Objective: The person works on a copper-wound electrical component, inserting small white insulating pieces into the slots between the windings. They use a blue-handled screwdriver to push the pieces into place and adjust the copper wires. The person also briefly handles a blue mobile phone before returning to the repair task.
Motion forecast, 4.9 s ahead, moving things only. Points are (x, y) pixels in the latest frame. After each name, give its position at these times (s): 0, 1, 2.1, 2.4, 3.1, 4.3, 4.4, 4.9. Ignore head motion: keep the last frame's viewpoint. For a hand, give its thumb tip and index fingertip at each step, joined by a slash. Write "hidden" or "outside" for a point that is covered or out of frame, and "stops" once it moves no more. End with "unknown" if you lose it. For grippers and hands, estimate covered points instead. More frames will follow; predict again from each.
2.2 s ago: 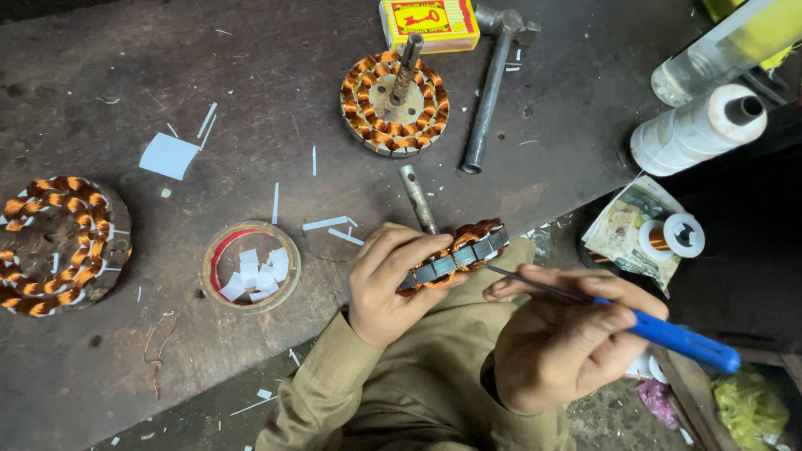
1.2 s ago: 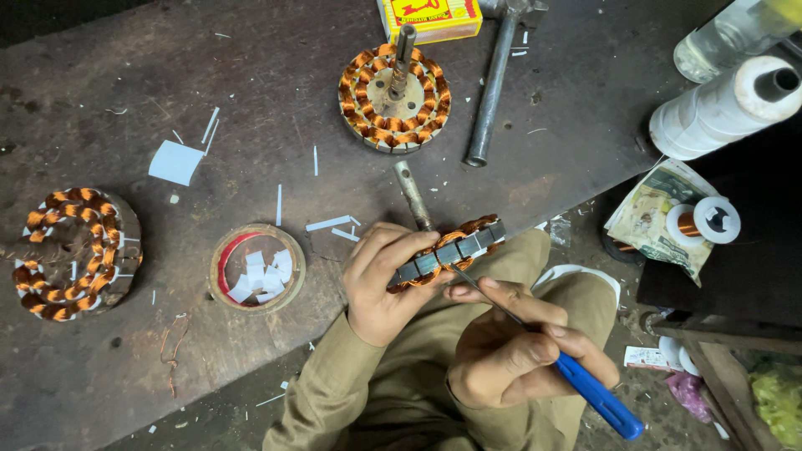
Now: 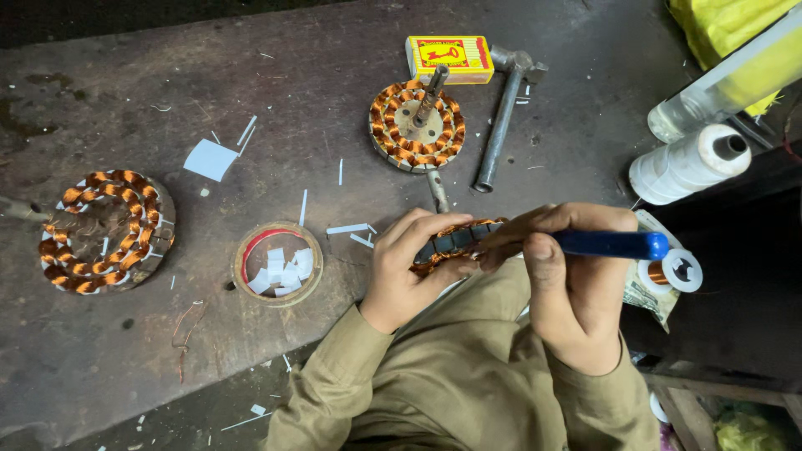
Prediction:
copper-wound stator with shaft: (456, 243) (465, 240) (422, 228) (424, 236) stops
blue-handled screwdriver: (564, 243) (566, 287) (493, 197) stops
small white insulating piece: hidden hidden hidden hidden hidden hidden (397, 296) (441, 280)
left hand: (479, 268)/(463, 215) (474, 257)/(465, 215) (398, 229)/(381, 199) (315, 259)/(306, 237) (292, 272)/(289, 256) (367, 315)/(390, 302) (357, 308)/(368, 284) (398, 245)/(370, 214)
right hand: (536, 240)/(547, 224) (547, 286)/(562, 267) (499, 208)/(521, 181) (500, 297)/(503, 288) (419, 373)/(420, 362) (428, 304)/(400, 296) (426, 272)/(414, 270) (468, 235)/(465, 235)

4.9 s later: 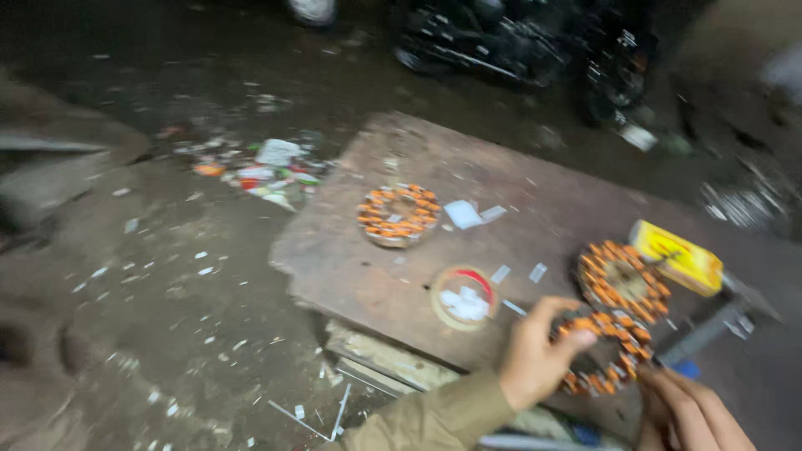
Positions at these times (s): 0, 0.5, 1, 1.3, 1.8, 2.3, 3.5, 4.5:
copper-wound stator with shaft: (601, 351) (642, 383) (638, 380) (635, 379) (631, 378) (637, 381) (633, 378) (637, 374)
small white insulating piece: (623, 384) (696, 395) (682, 402) (682, 400) (667, 394) (663, 392) (660, 378) (662, 375)
left hand: (593, 338)/(578, 307) (632, 391)/(639, 365) (622, 388)/(640, 377) (621, 388)/(641, 378) (618, 387)/(637, 380) (621, 389)/(640, 380) (610, 384)/(640, 374) (636, 375)/(654, 339)
right hand: (649, 378)/(651, 373) (721, 421)/(724, 407) (702, 428)/(708, 415) (701, 422)/(709, 410) (705, 435)/(702, 412) (696, 426)/(691, 401) (684, 420)/(674, 380) (665, 413)/(665, 371)

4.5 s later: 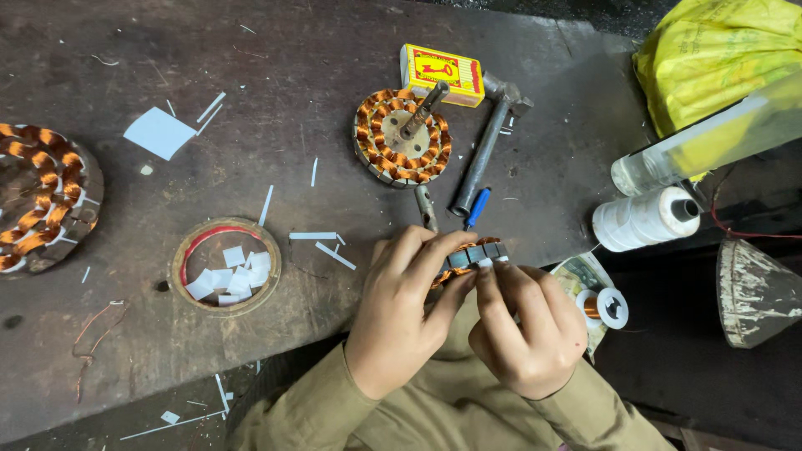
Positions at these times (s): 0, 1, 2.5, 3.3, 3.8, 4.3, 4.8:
copper-wound stator with shaft: (461, 259) (480, 295) (470, 299) (463, 305) (459, 306) (470, 294) (473, 260)
small white insulating piece: (485, 263) (489, 309) hidden hidden hidden (493, 319) (493, 266)
left hand: (463, 279)/(469, 232) (491, 315)/(477, 269) (499, 352)/(479, 303) (493, 374)/(481, 322) (491, 380)/(482, 328) (494, 337)/(470, 272) (473, 286)/(464, 234)
right hand: (497, 299)/(488, 264) (487, 336)/(493, 270) (487, 370)/(491, 300) (473, 404)/(489, 314) (470, 413)/(489, 321) (468, 356)/(492, 278) (538, 199)/(534, 204)

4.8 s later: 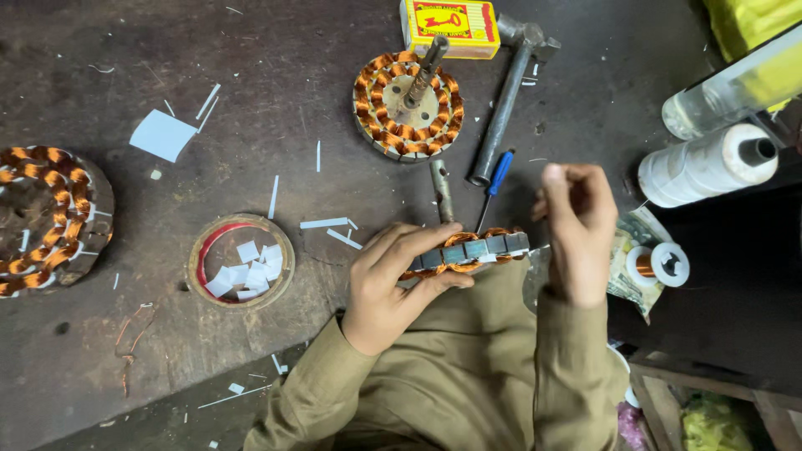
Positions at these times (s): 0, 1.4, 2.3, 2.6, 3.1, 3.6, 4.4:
copper-wound stator with shaft: (464, 253) (447, 254) (456, 262) (462, 284) (471, 284) (472, 281) (478, 282)
blue-handled screwdriver: (493, 189) (613, 289) (509, 379) (597, 352) (611, 338) (599, 323) (544, 298)
small white insulating piece: (487, 258) (474, 258) (477, 269) (489, 294) (500, 306) (506, 311) hidden
left hand: (467, 281)/(450, 226) (451, 277)/(431, 228) (455, 288)/(439, 236) (465, 308)/(458, 257) (454, 306)/(470, 268) (452, 306)/(476, 274) (460, 307)/(483, 266)
right hand: (546, 173)/(544, 178) (708, 300)/(715, 277) (555, 370)/(618, 364) (655, 415)/(714, 370) (677, 387)/(712, 351) (655, 349)/(671, 327) (525, 308)/(538, 267)

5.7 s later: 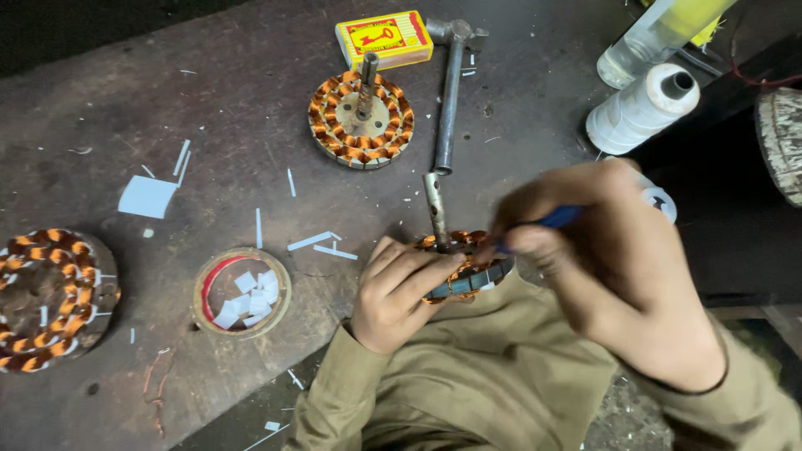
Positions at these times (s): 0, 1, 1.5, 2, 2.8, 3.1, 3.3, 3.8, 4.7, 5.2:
copper-wound stator with shaft: (459, 267) (457, 263) (459, 259) (456, 261) (456, 258) (449, 256) (451, 258) (453, 259) (451, 232) (451, 237)
blue-handled screwdriver: (533, 227) (558, 234) (613, 244) (584, 253) (547, 253) (554, 241) (521, 263) (506, 274) (590, 315) (491, 311)
small white insulating piece: (487, 286) (487, 285) (485, 285) (486, 290) (487, 285) (457, 269) (456, 271) (455, 260) (454, 242) (460, 244)
left hand: (446, 290)/(455, 259) (450, 290)/(456, 254) (457, 291)/(456, 252) (446, 282)/(459, 258) (448, 284)/(455, 255) (465, 284)/(437, 230) (470, 284)/(445, 230) (476, 272)/(448, 242) (464, 254)/(435, 210) (473, 261)/(441, 217)
right hand: (523, 236)/(535, 196) (589, 223)/(624, 211) (684, 234)/(700, 230) (648, 250)/(656, 228) (592, 263)/(571, 253) (521, 258)/(538, 196) (462, 302)/(496, 217) (466, 282)/(482, 239) (610, 313)/(598, 289) (485, 316)/(490, 300)

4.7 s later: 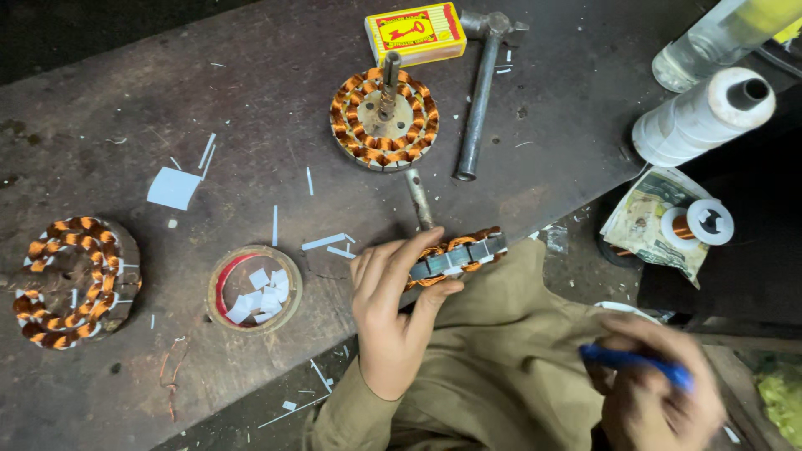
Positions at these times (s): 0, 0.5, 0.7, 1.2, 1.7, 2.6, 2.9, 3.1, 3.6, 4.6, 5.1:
copper-wound stator with shaft: (451, 258) (451, 265) (453, 266) (445, 269) (445, 266) (453, 278) (455, 285) (453, 286) (452, 281) (432, 246) (428, 249)
blue-handled screwdriver: (608, 357) (498, 340) (504, 342) (504, 331) (492, 322) (582, 328) (508, 321) (508, 322) (512, 322) (580, 275) (539, 242)
small white insulating piece: (454, 269) (460, 273) (463, 276) (461, 277) (460, 276) (453, 291) hidden hidden hidden (461, 238) (458, 242)
left hand: (465, 284)/(435, 234) (473, 292)/(440, 243) (473, 293)/(443, 245) (469, 291)/(439, 244) (470, 288)/(440, 250) (471, 301)/(443, 265) (482, 311)/(449, 274) (483, 316)/(451, 276) (486, 324)/(453, 273) (447, 267)/(415, 228) (444, 271)/(414, 230)
right hand: (631, 359)/(620, 328) (490, 344)/(497, 328) (497, 343)/(507, 331) (507, 342)/(504, 321) (496, 344)/(495, 312) (505, 350)/(543, 280) (467, 323)/(481, 268) (469, 323)/(483, 275) (462, 334)/(486, 272) (629, 299)/(702, 269) (582, 231)/(646, 194)

